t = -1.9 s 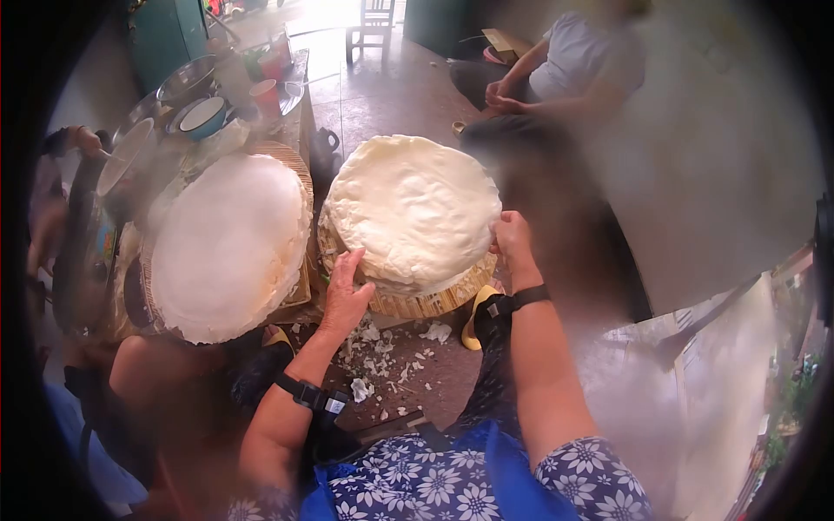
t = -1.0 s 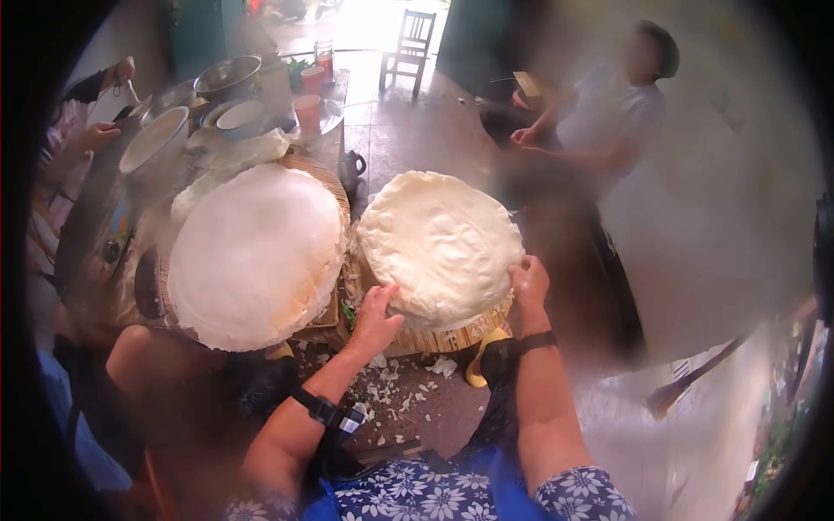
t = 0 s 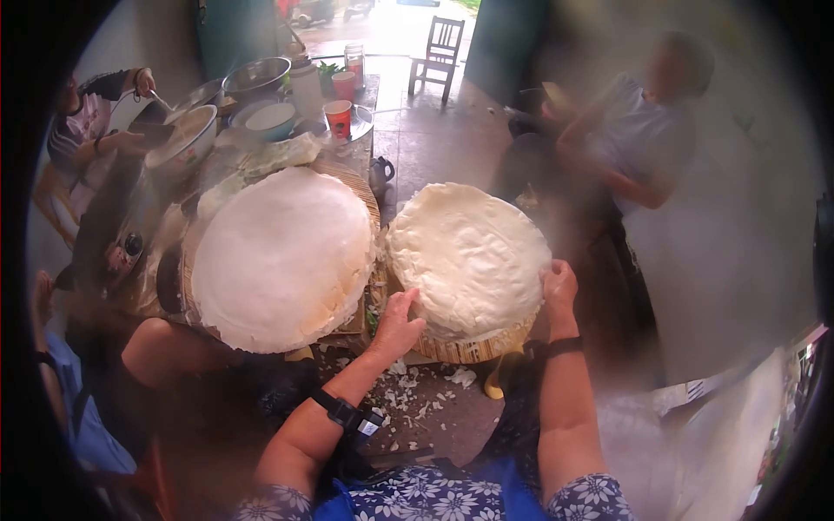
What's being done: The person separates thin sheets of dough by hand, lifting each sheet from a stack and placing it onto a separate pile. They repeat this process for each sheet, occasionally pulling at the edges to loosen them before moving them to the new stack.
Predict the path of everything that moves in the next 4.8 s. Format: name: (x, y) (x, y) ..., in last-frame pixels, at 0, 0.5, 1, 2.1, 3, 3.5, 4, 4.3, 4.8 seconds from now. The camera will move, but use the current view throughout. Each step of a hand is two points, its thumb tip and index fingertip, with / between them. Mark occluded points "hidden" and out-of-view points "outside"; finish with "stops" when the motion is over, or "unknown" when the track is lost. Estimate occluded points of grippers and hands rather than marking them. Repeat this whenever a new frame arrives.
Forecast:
smooth white dough sheet: (281, 259) (281, 259) (281, 259) (281, 259) (280, 257) (280, 241) (271, 222) (269, 219) (265, 227)
left hand: (420, 321)/(414, 290) (421, 317)/(416, 288) (418, 322)/(414, 295) (191, 347)/(186, 337) (217, 347)/(215, 336) (215, 301)/(220, 304) (185, 273)/(183, 260) (184, 273)/(186, 260) (187, 282)/(188, 273)
right hand: (543, 272)/(550, 263) (544, 279)/(551, 266) (536, 263)/(541, 252) (377, 285)/(371, 273) (372, 292)/(369, 289) (368, 282)/(367, 274) (352, 269)/(352, 270) (339, 261)/(341, 257) (357, 267)/(356, 268)

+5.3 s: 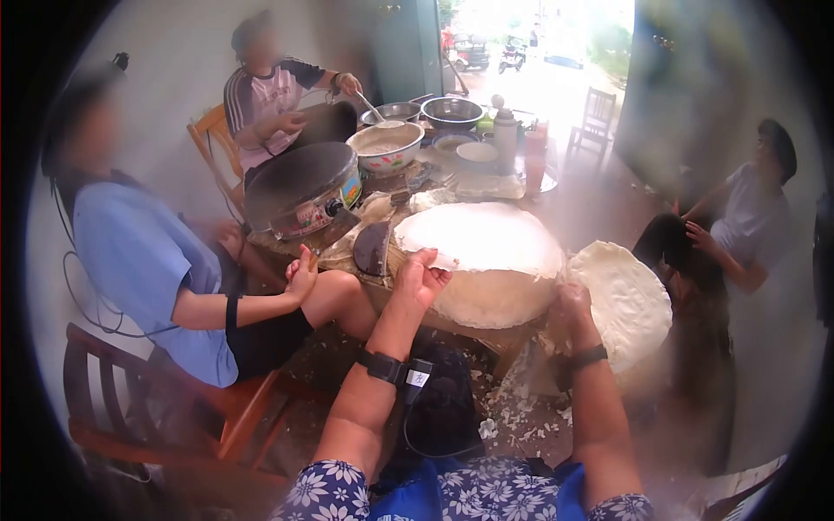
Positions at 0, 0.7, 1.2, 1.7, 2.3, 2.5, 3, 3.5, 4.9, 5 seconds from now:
smooth white dough sheet: (480, 237) (481, 238) (496, 239) (499, 239) (500, 239) (500, 237) (499, 237) (498, 240) (474, 293) hidden
dimpled round dough sheet: (489, 294) (489, 294) (489, 294) (489, 294) (489, 294) (489, 294) (497, 292) (503, 293) (491, 208) (484, 240)
left hand: (433, 249)/(434, 243) (434, 251)/(435, 244) (436, 249)/(435, 241) (432, 246)/(432, 240) (436, 245)/(434, 240) (434, 245)/(434, 239) (433, 244)/(435, 240) (426, 250)/(428, 242) (438, 293)/(436, 287) (435, 294)/(433, 288)
right hand: (556, 285)/(553, 288) (557, 289)/(557, 294) (557, 279)/(554, 282) (556, 282)/(554, 282) (560, 284)/(559, 286) (560, 280)/(556, 280) (548, 278)/(541, 271) (568, 279)/(567, 272) (574, 183)/(565, 178) (559, 234)/(554, 227)

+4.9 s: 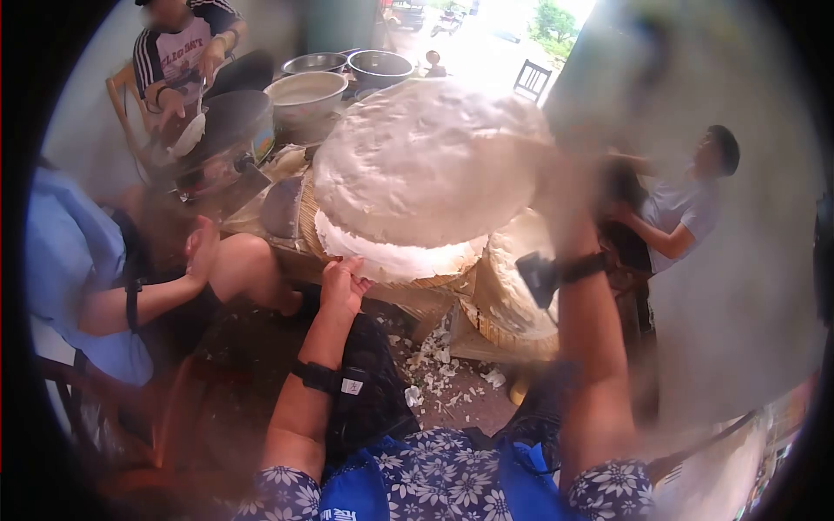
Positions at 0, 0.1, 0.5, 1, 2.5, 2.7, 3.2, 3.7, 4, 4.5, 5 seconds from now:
dimpled round dough sheet: (430, 163) (415, 199) (411, 223) (412, 225) (438, 227) (446, 234) (530, 241) (549, 270) stops
left hand: (357, 257)/(355, 250) (354, 258)/(352, 252) (351, 260)/(349, 253) (330, 259)/(319, 246) (392, 260)/(377, 243) (399, 265)/(388, 249) (487, 260)/(476, 229) (518, 281)/(516, 281) (514, 284)/(511, 288) (510, 282)/(509, 285) (506, 285)/(502, 285)
right hand: (520, 146)/(509, 140) (495, 197)/(488, 190) (480, 233)/(476, 228) (493, 224)/(498, 230) (511, 249)/(504, 251) (512, 258)/(511, 247) (589, 253)/(588, 234) (595, 287)/(596, 278) stops

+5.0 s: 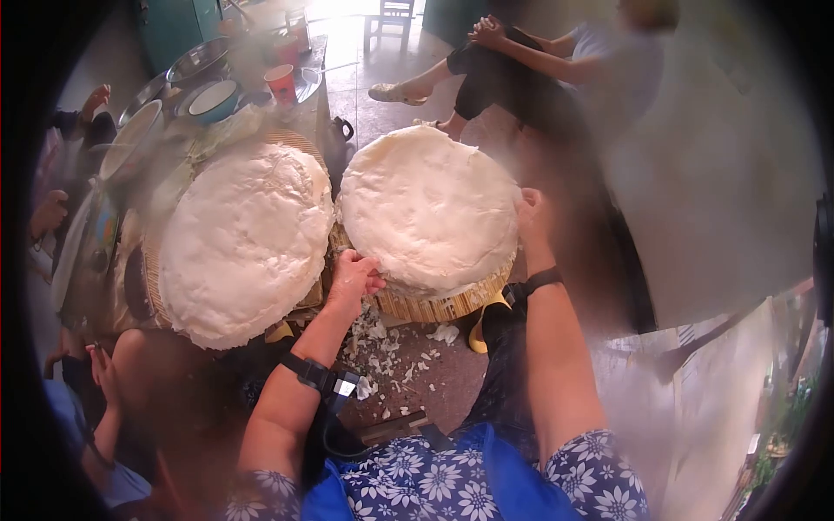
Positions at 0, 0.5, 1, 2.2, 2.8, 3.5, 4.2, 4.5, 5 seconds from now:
wrinkled round dough sheet: (245, 244) (245, 244) (245, 244) (245, 244) (245, 244) (250, 236) (259, 230) (253, 236) (266, 231)
left hand: (376, 258)/(373, 258) (377, 261)/(371, 260) (379, 261)/(371, 261) (374, 274)/(362, 256) (235, 323)/(235, 301) (176, 348)/(173, 337) (176, 343)/(182, 333) (183, 349)/(189, 343) (209, 339)/(218, 324)
right hand: (520, 202)/(522, 192) (405, 161)/(406, 142) (380, 160)/(384, 141) (436, 256)/(427, 233) (340, 250)/(331, 241) (300, 228)/(303, 229) (320, 230)/(315, 228) (283, 222)/(278, 205) (317, 201)/(309, 177)

